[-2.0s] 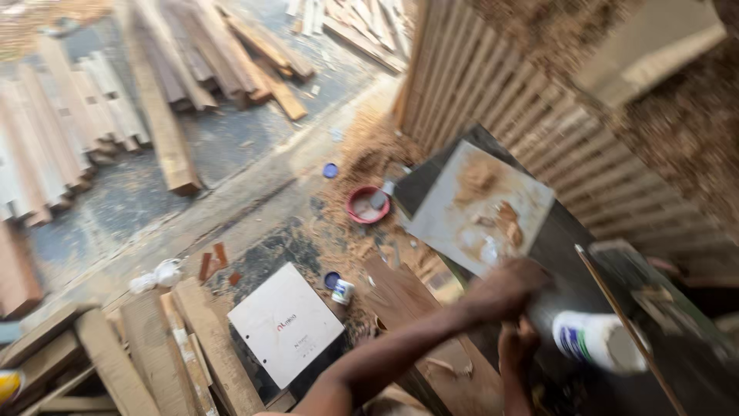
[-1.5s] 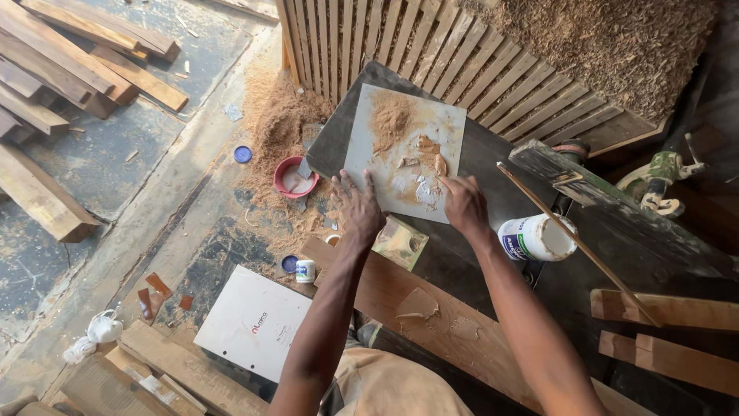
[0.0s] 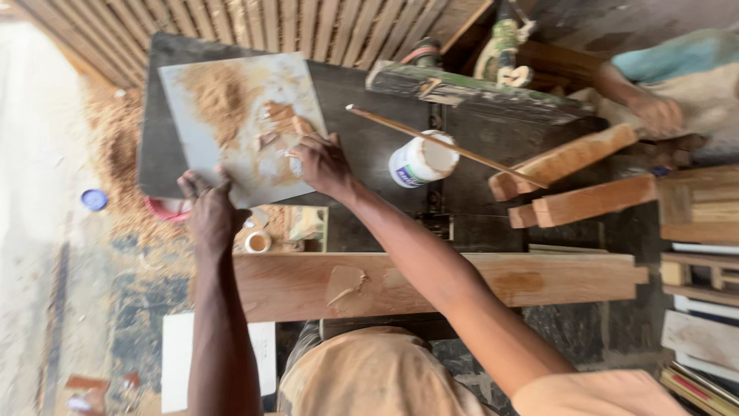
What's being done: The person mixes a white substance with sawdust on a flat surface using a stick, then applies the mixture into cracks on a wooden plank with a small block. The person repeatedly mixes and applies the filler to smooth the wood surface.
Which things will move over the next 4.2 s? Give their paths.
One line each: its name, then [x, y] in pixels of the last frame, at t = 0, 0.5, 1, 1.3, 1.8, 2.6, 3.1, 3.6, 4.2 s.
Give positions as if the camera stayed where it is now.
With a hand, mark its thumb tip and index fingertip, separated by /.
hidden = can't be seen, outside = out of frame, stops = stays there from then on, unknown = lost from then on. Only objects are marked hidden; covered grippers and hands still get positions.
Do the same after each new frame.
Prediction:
small flat brown scraper: [293, 155] [271, 191] [254, 147] [243, 176] [234, 141] [239, 146] [256, 123] [256, 181] [253, 146]
left hand: [250, 214]/[223, 167] [208, 191]/[216, 169] [207, 188]/[225, 196] [202, 183]/[216, 178] [209, 182]/[226, 183] [216, 182]/[231, 182] [216, 188]/[226, 180] [227, 204]/[228, 173] [232, 166]/[243, 166]
right hand: [305, 157]/[295, 154] [282, 184]/[277, 184] [261, 147]/[258, 143] [253, 182]/[250, 182] [242, 137]/[234, 136] [249, 155]/[246, 152] [270, 129]/[262, 129] [269, 179]/[258, 178] [254, 146]/[248, 144]

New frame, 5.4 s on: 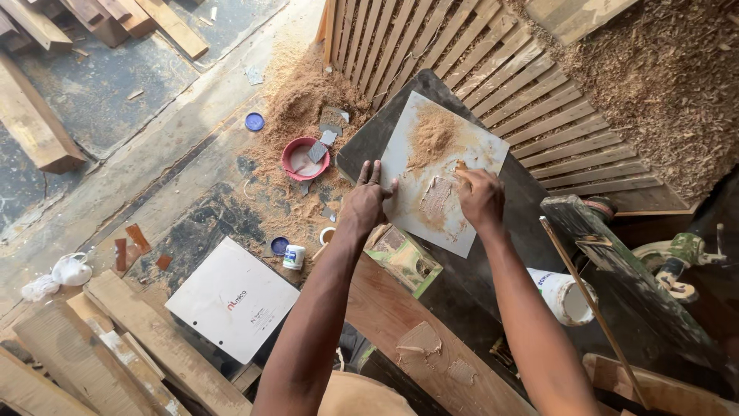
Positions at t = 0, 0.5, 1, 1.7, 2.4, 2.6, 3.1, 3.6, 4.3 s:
small flat brown scraper: [461, 171] [427, 214] [429, 187] [437, 228] [428, 313] [439, 324] [447, 332] [469, 355] [403, 310]
left hand: [385, 212]/[399, 189] [382, 207]/[402, 180] [386, 196]/[397, 186] [388, 214]/[406, 178] [394, 200]/[396, 166] [302, 221]/[295, 202] outside [313, 410]/[312, 407] [305, 386]/[301, 376]
right hand: [468, 181]/[460, 172] [434, 217]/[424, 208] [428, 185]/[425, 180] [443, 229]/[437, 223] [433, 320]/[421, 308] [428, 324]/[429, 316] [447, 331]/[443, 329] [477, 350]/[465, 351] [404, 312]/[400, 307]

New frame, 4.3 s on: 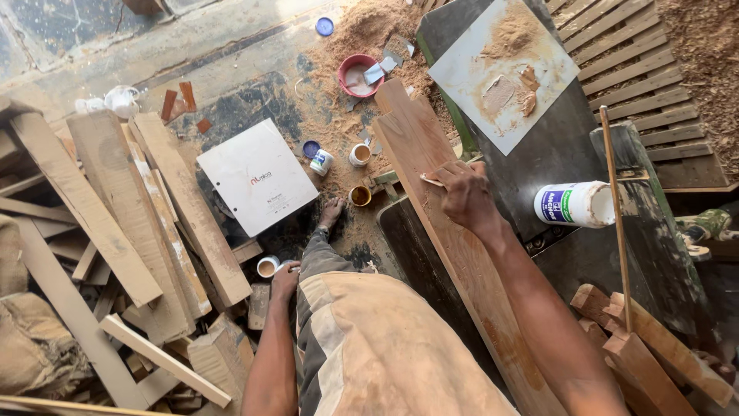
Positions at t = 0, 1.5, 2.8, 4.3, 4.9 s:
small flat brown scraper: [433, 179] [523, 116] [519, 227] [571, 109] [571, 109]
white glue jar with blue and green label: [575, 205] [575, 205] [575, 205] [571, 89] [576, 28]
long thin wooden stick: [617, 220] [617, 220] [617, 220] [611, 83] [611, 219]
left hand: [304, 263]/[302, 256] [445, 90]/[455, 69] [537, 164]/[545, 155] [542, 134]/[578, 51] [547, 83]/outside
right hand: [434, 179]/[430, 177] [525, 119]/[524, 109] [520, 236]/[527, 238] [582, 188]/[591, 166] [659, 343]/[675, 308]

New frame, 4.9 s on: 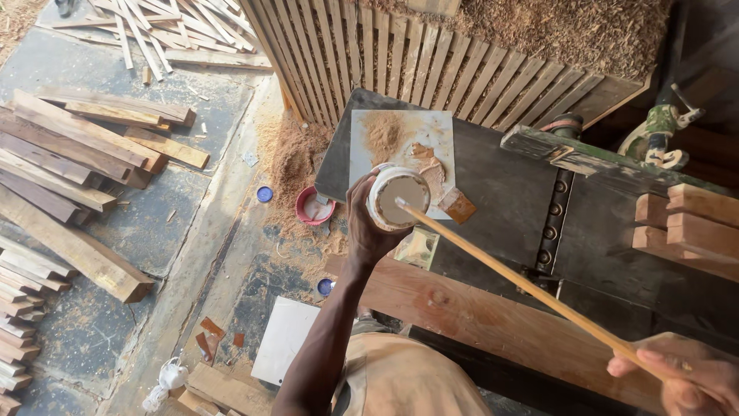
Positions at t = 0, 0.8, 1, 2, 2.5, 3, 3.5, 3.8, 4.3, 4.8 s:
white glue jar with blue and green label: [398, 198] [415, 188] [434, 189] [426, 209] [400, 200] [376, 186] [337, 163] [338, 159] [350, 153] [350, 153]
long thin wooden stick: [548, 300] [468, 325] [494, 335] [571, 345] [575, 342] [577, 317] [570, 287] [541, 294] [500, 230] [437, 170]
left hand: [418, 216]/[372, 179] [422, 230]/[380, 157] [436, 224]/[399, 161] [430, 246]/[405, 188] [414, 232]/[381, 175] [389, 207]/[353, 162] [361, 181]/[316, 150] [350, 179]/[318, 157] [408, 199]/[412, 181] [423, 185]/[425, 174]
right hand: [668, 389]/[651, 355] [436, 368]/[442, 329] [445, 340]/[453, 318] [644, 399]/[601, 370] outside outside [687, 386]/[651, 362] [520, 271]/[510, 264] [447, 208]/[445, 200] [462, 180]/[460, 162]

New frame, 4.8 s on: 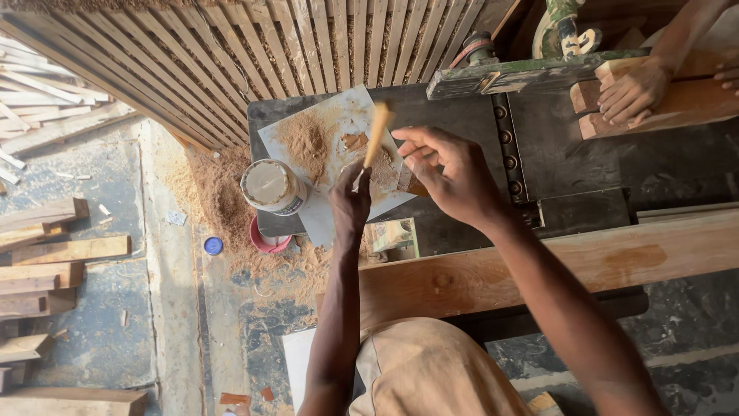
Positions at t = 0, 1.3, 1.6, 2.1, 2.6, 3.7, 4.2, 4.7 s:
small flat brown scraper: [412, 180] [383, 169] [385, 176] [393, 180] [401, 154] [403, 192] [387, 162] [399, 171]
long thin wooden stick: [372, 146] [301, 127] [296, 129] [290, 128] [281, 127] [268, 137] [292, 115] [282, 119]
left hand: [369, 172]/[366, 160] [348, 158]/[335, 148] [347, 158]/[335, 147] [344, 152]/[332, 141] [343, 154]/[334, 142] [349, 151]/[338, 146] [351, 147]/[342, 152] [344, 146]/[336, 152]
right hand: [415, 160]/[404, 142] [385, 175]/[368, 167] [389, 180]/[372, 171] [399, 189]/[382, 180] [400, 151]/[391, 155] [410, 198]/[399, 194] [394, 169]/[378, 169] [404, 179]/[389, 176]

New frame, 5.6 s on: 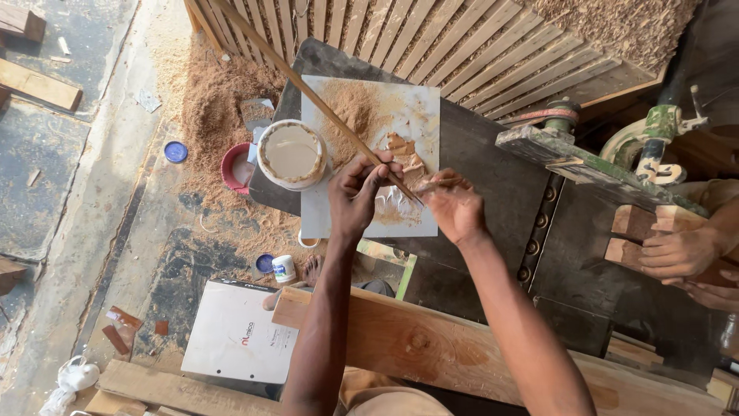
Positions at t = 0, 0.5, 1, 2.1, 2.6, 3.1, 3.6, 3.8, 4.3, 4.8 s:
small flat brown scraper: [425, 188] [436, 213] [431, 232] [434, 273] [430, 275] [425, 276] [435, 278] [435, 279] [413, 211] [405, 185]
white glue jar with blue and green label: [293, 155] [293, 155] [293, 155] [293, 155] [312, 145] [415, 134] [553, 215] [554, 218] [544, 222] [544, 222]
long thin wooden stick: [306, 90] [266, 83] [218, 136] outside [219, 127] [237, 182] [538, 244] [596, 256] [627, 271] [627, 271]
left hand: [382, 168]/[388, 156] [390, 182]/[396, 171] [389, 188]/[393, 178] [271, 118]/[274, 104] [331, 176]/[277, 99] [420, 175]/[410, 92] [537, 236]/[581, 183] [521, 223]/[566, 174] [326, 159]/[310, 123] [325, 163]/[310, 128]
right hand: [440, 189]/[438, 181] [449, 212]/[448, 208] [440, 231]/[433, 227] [439, 276]/[446, 267] [435, 279]/[441, 271] [428, 279]/[435, 271] [436, 281]/[441, 275] [438, 280]/[445, 274] [425, 229]/[427, 215] [406, 193]/[403, 179]

